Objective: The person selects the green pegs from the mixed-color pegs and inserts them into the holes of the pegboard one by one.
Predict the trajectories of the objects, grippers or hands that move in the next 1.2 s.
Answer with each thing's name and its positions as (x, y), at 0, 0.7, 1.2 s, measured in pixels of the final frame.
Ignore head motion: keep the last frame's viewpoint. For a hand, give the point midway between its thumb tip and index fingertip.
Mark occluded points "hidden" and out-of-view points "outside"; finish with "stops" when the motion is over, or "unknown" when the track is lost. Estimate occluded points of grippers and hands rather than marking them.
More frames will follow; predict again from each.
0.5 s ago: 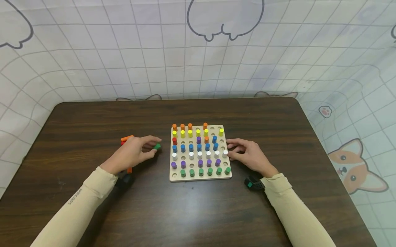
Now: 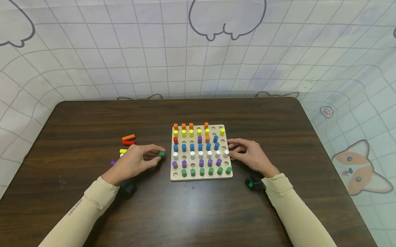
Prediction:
green wooden peg: (161, 155) (166, 165) (171, 171)
left hand: (163, 155) (168, 166) (172, 172)

